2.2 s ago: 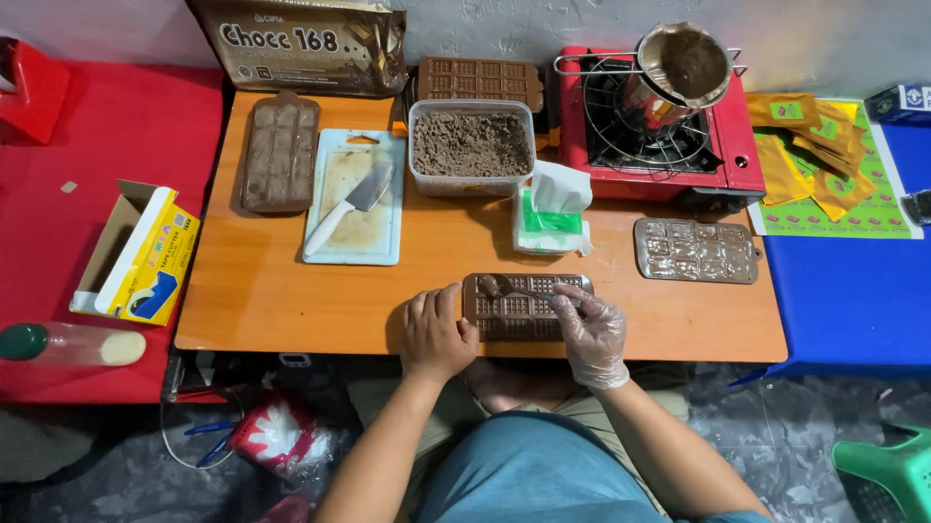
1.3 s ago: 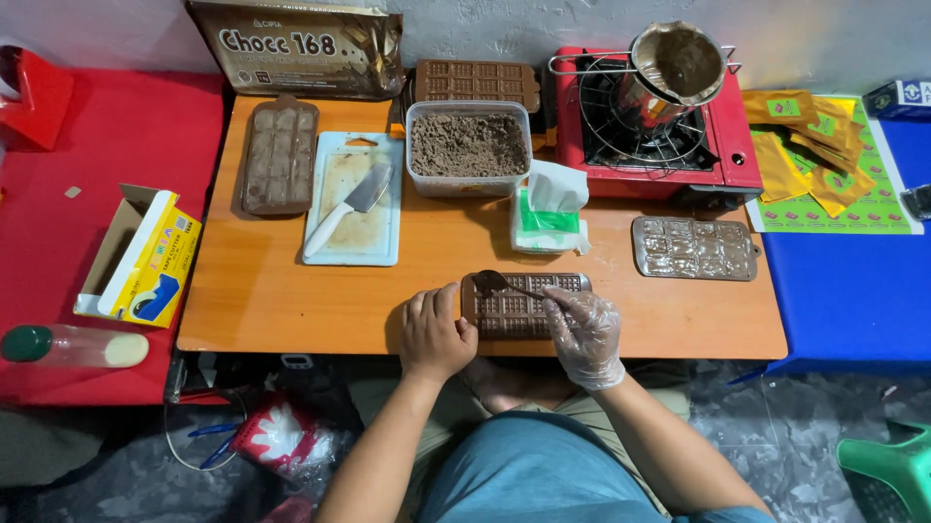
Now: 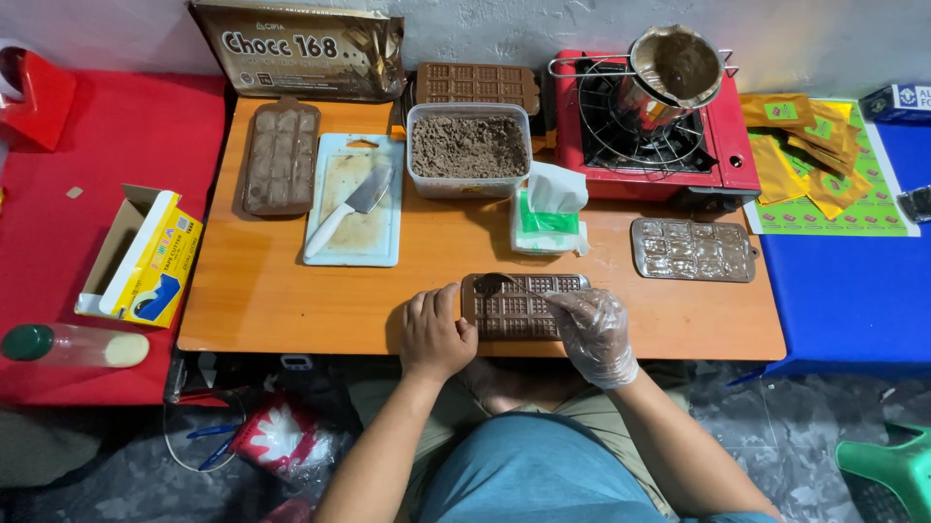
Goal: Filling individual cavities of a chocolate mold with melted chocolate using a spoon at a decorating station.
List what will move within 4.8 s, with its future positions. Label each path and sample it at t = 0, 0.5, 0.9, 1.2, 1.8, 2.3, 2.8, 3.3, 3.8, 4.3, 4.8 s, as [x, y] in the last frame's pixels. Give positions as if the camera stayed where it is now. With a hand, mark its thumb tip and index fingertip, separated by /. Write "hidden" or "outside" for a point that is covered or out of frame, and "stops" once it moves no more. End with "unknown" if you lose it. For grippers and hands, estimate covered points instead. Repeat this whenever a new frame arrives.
metal spoon: [527, 291] [526, 292] [526, 295] [523, 301] [533, 296] [524, 290] [513, 291] [519, 305] [552, 301] [549, 303] [545, 296]
right hand: [548, 303]/[546, 300] [550, 302]/[547, 301] [550, 308]/[550, 305] [543, 315]/[541, 310] [559, 312]/[556, 309] [549, 302]/[549, 299] [532, 300]/[532, 297] [543, 318]/[543, 315] [577, 318]/[576, 317] [572, 322]/[571, 319] [568, 317]/[565, 314]

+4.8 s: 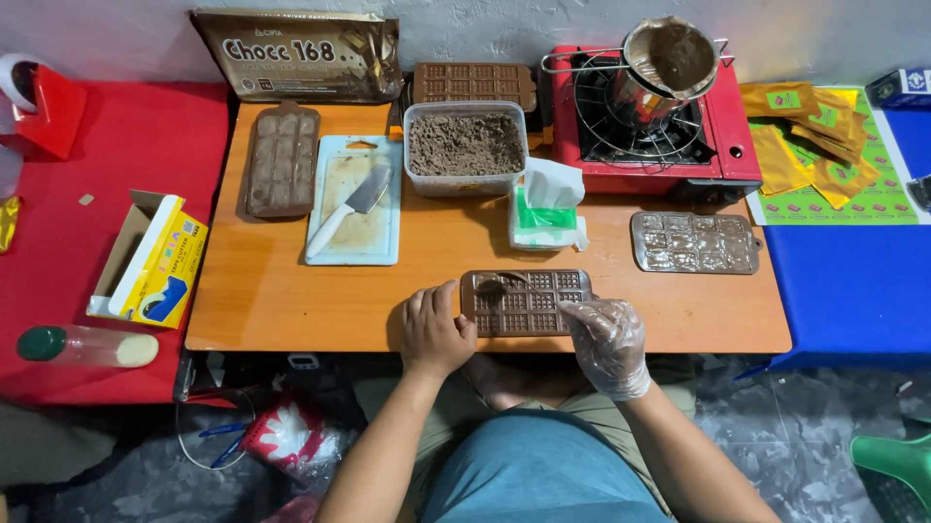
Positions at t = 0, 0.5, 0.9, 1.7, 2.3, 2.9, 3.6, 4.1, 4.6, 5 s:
metal spoon: [540, 292] [514, 286] [508, 286] [510, 289] [507, 291] [506, 290] [509, 295] [537, 301] [536, 299] [510, 302]
right hand: [563, 312]/[560, 309] [537, 301]/[533, 299] [528, 302]/[526, 299] [529, 302]/[524, 298] [526, 309]/[523, 306] [526, 309]/[521, 303] [530, 313]/[527, 311] [557, 321]/[555, 317] [557, 318]/[555, 315] [532, 321]/[531, 317]

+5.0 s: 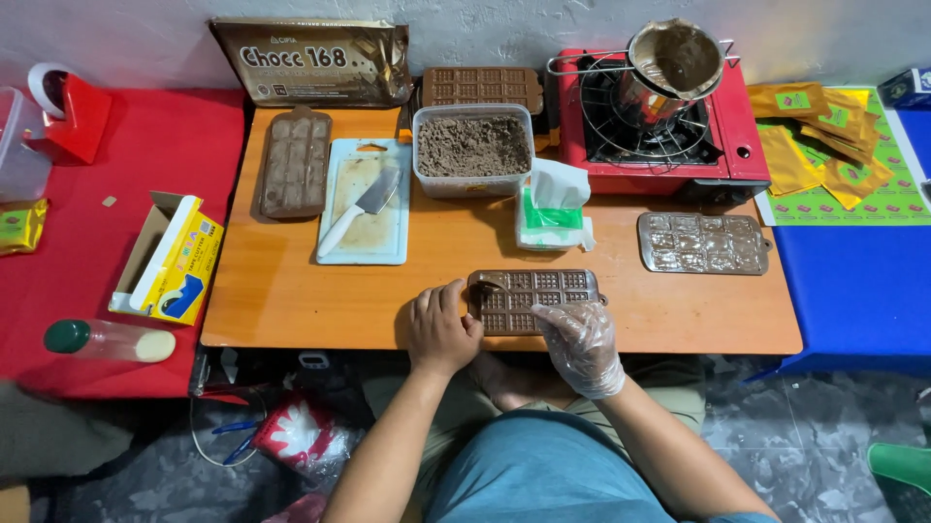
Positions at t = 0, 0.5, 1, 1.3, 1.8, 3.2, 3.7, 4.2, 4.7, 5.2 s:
metal spoon: [518, 298] [522, 290] [544, 290] [552, 293] [560, 297] [624, 258] [755, 95] [710, 51] [684, 48] [687, 55]
right hand: [539, 317]/[538, 313] [539, 307]/[537, 304] [568, 309]/[562, 304] [571, 311]/[567, 308] [580, 320]/[573, 315] [681, 263]/[673, 265] [839, 113]/[828, 115] [723, 52]/[722, 42] [705, 58]/[713, 72] [714, 41]/[722, 62]

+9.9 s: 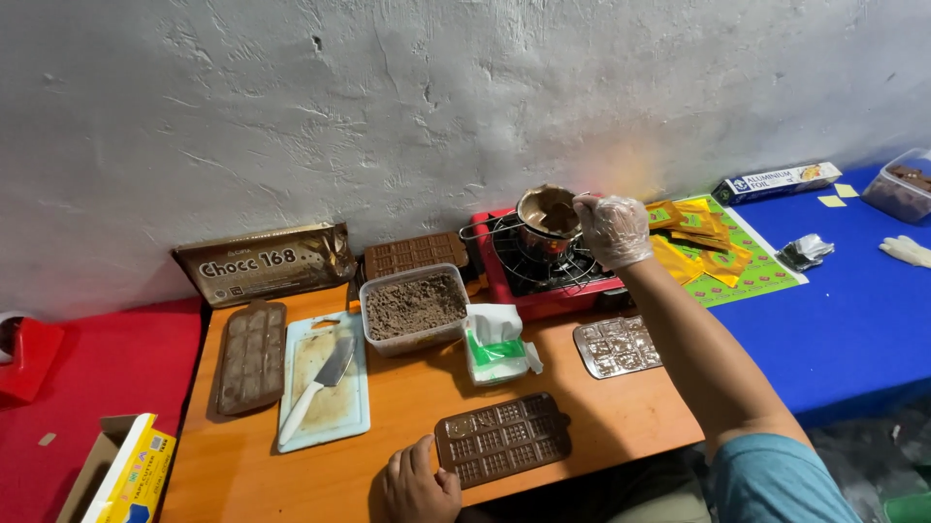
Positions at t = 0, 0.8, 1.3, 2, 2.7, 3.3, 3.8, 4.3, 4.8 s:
metal spoon: [567, 206] [559, 214] [565, 212] [579, 208] [582, 206] [581, 210] [592, 241] [558, 389] [526, 416]
right hand: [576, 201]/[577, 207] [566, 200]/[574, 211] [575, 198]/[581, 207] [614, 206]/[612, 203] [622, 209]/[611, 211] [626, 212]/[615, 215] [645, 234]/[632, 240] [606, 372]/[591, 372] [553, 415]/[541, 413]

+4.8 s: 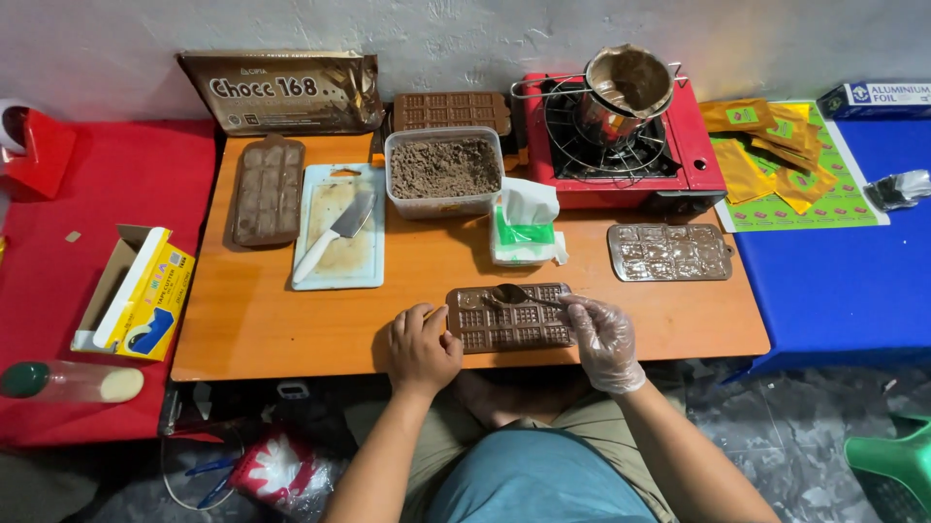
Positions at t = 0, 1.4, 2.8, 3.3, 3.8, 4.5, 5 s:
metal spoon: [541, 301] [521, 305] [535, 311] [516, 302] [532, 300] [539, 299] [545, 309]
right hand: [570, 305]/[557, 300] [545, 313]/[538, 308] [561, 318]/[557, 318] [531, 310]/[527, 306] [552, 311]/[545, 307] [555, 309]/[550, 305] [569, 324]/[561, 322]

